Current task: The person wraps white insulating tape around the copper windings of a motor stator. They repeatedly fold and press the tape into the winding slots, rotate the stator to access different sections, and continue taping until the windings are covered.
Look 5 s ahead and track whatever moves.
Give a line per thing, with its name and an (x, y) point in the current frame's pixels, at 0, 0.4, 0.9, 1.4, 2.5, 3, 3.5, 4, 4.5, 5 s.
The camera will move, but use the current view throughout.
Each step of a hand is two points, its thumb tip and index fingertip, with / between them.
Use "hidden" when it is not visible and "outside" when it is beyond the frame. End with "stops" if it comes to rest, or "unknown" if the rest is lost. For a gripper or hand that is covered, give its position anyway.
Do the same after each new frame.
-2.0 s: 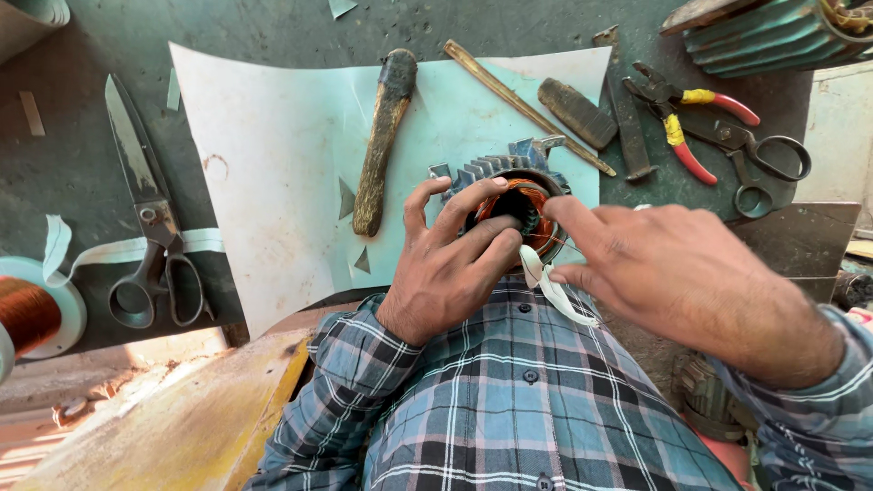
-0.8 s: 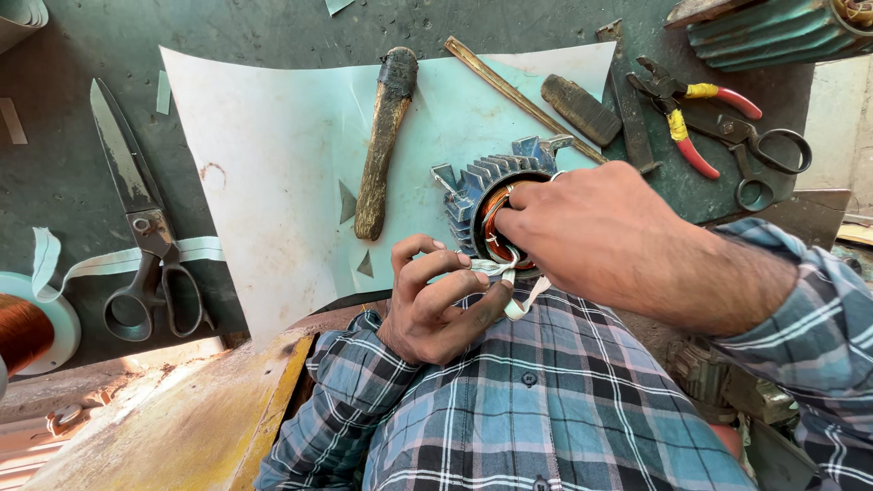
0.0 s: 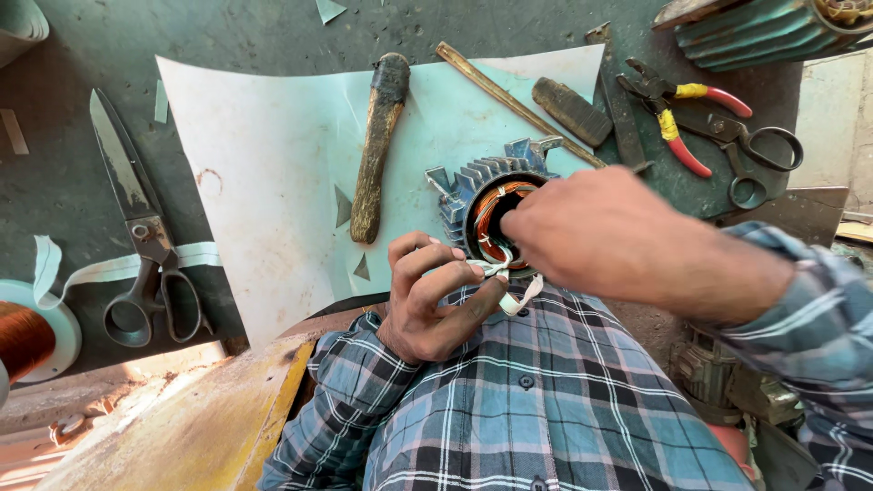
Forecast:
white insulating tape strip: (501, 274) (501, 286) hidden hidden (484, 278) (489, 278) (486, 271) stops
copper lead wire with white sleeve: hidden (601, 249) (594, 245) (587, 257) (582, 229) (584, 226) (586, 232) hidden hidden hidden
left hand: (497, 287)/(504, 283) (482, 320)/(501, 283) (521, 251)/(522, 230) (526, 243)/(532, 241) (481, 309)/(456, 291) (484, 324)/(476, 313) (488, 331)/(479, 320) (485, 323)/(474, 309) (480, 321)/(472, 304) (480, 316)/(472, 302)
right hand: (524, 243)/(535, 234) (598, 197)/(600, 183) (583, 258)/(563, 239) (587, 262)/(598, 241) (564, 266)/(535, 244) (557, 259)/(534, 242) (551, 282)/(533, 269) (546, 239)/(540, 223) (527, 235)/(528, 226) (539, 227)/(533, 226)

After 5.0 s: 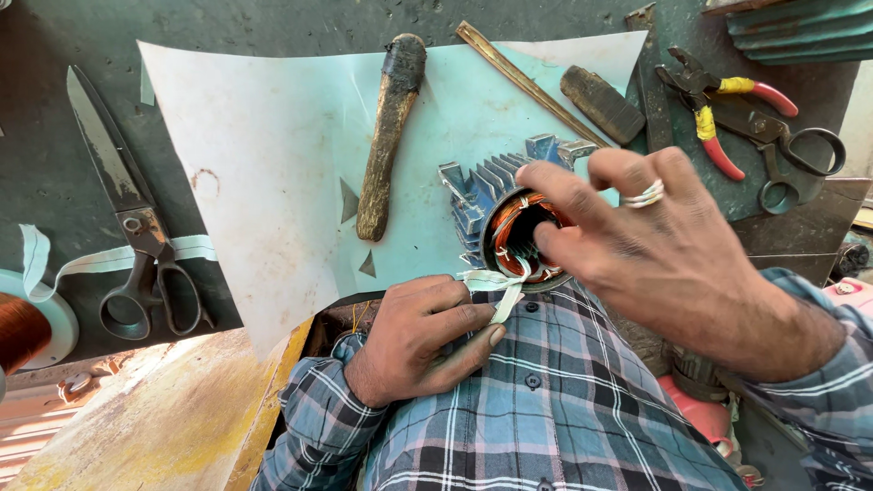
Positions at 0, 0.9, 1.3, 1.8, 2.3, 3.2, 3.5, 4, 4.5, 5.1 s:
white insulating tape strip: (503, 284) (505, 287) (503, 287) (502, 286) (507, 304) hidden hidden (478, 276) stops
copper lead wire with white sleeve: hidden hidden hidden hidden hidden (630, 297) (624, 277) (606, 259) (604, 260) hidden
left hand: (498, 336)/(490, 321) (499, 335)/(493, 321) (498, 336)/(490, 321) (496, 335)/(488, 320) (518, 305)/(509, 258) (528, 304)/(545, 289) (538, 309)/(562, 311) (426, 255)/(443, 243) (420, 248)/(436, 240) (418, 253)/(434, 242)
right hand: (566, 243)/(559, 241) (552, 250)/(544, 238) (556, 265)/(539, 256) (558, 251)/(536, 251) (587, 289)/(571, 270) (650, 366)/(628, 321) (627, 337)/(624, 299) (592, 286)/(565, 267) (577, 299)/(551, 277) (558, 265)/(540, 252)

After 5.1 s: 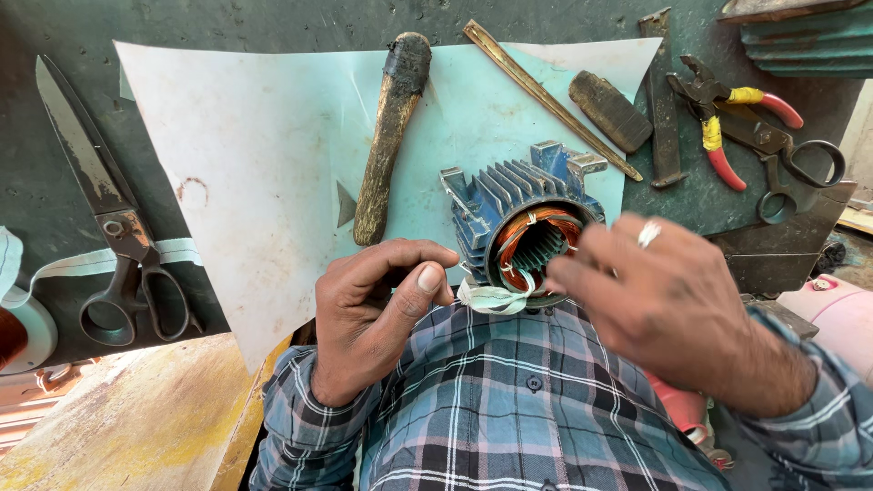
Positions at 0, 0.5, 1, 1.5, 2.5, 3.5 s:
blue motor stator with copper windings: (527, 228) (521, 231) (529, 232) (534, 237) (528, 244) (562, 278)
white insulating tape strip: (494, 296) (505, 306) (522, 309) (524, 301) hidden (506, 415)
left hand: (432, 269)/(448, 257) (472, 303)/(478, 276) (526, 337)/(547, 318) (523, 325)/(539, 311) (537, 328)/(565, 319) (570, 378)/(593, 374)
right hand: (573, 282)/(556, 268) (554, 270)/(534, 262) (559, 273)/(546, 263) (564, 268)/(544, 260) (546, 274)/(530, 255) outside/(550, 483)

